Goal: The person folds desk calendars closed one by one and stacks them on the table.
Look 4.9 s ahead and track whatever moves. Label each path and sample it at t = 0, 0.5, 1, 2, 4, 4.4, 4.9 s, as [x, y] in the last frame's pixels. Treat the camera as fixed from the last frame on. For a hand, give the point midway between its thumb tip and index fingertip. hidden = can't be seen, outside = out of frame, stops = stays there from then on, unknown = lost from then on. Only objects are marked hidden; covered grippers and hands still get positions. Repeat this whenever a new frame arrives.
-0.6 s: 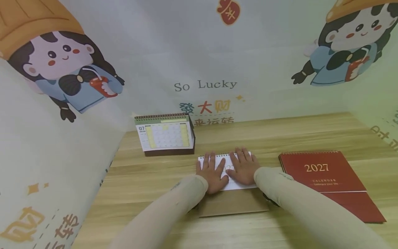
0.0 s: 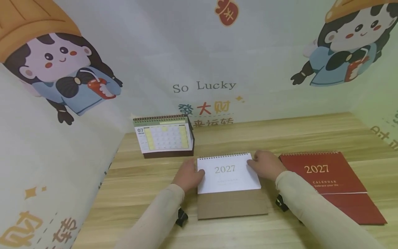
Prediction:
white 2027 desk calendar with tan base: [230, 185] [231, 184] [231, 179] [277, 176] [329, 186] stops
left hand: [196, 164] [194, 171] [195, 165] [234, 161] [270, 171] [251, 173] unknown
right hand: [242, 158] [241, 165] [245, 155] [287, 150] [328, 155] [302, 142] [268, 146]

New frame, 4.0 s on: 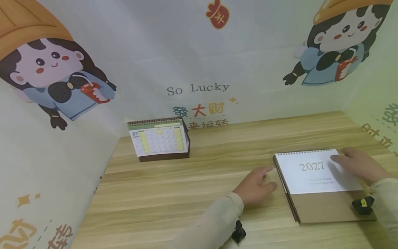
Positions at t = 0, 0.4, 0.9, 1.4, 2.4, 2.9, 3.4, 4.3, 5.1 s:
left hand: [265, 171] [247, 173] unknown
right hand: [321, 153] [296, 141] [262, 146] [240, 151] [209, 154] [196, 151] [184, 139] [176, 133] [176, 134]

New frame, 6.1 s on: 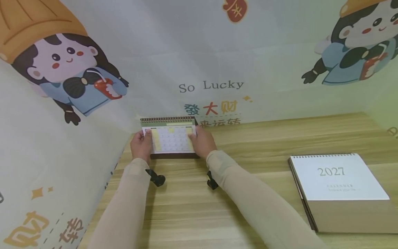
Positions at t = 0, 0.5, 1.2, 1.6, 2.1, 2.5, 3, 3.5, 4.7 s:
right hand: [187, 133] [187, 135] [187, 137] [187, 138] [186, 140] [185, 141] [185, 142] [184, 142] [184, 145]

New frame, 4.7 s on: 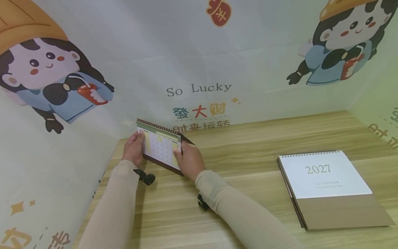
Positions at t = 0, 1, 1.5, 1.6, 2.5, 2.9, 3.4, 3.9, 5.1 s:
right hand: [174, 149] [179, 149] [179, 142] [178, 141] [169, 131] [167, 131] [167, 132] [169, 130] [171, 135]

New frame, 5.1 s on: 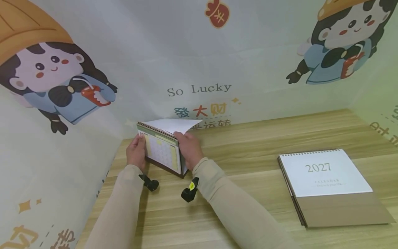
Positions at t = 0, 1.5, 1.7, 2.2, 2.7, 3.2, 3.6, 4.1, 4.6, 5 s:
left hand: [142, 132] [143, 132] [140, 129] [124, 100] [108, 107] [139, 121] [151, 121] [150, 122] stops
right hand: [172, 135] [174, 137] [174, 138] [174, 138] [173, 138] [169, 131] [167, 133] [168, 135] [170, 142] [163, 136]

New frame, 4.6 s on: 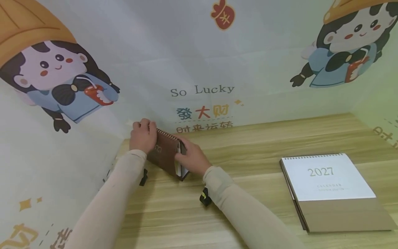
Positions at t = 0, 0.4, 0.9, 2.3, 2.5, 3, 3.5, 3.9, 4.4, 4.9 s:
dark brown 2027 desk calendar: [163, 152] [164, 151] [164, 151] [163, 150] [163, 151] [163, 150] [159, 144] [155, 138] [162, 137] [181, 140]
left hand: [150, 123] [150, 123] [150, 123] [144, 128] [145, 132] [145, 132] [139, 125] [134, 119] [138, 120] [151, 129]
right hand: [172, 143] [166, 136] [168, 140] [170, 143] [170, 143] [170, 143] [166, 140] [163, 134] [173, 126] [199, 116]

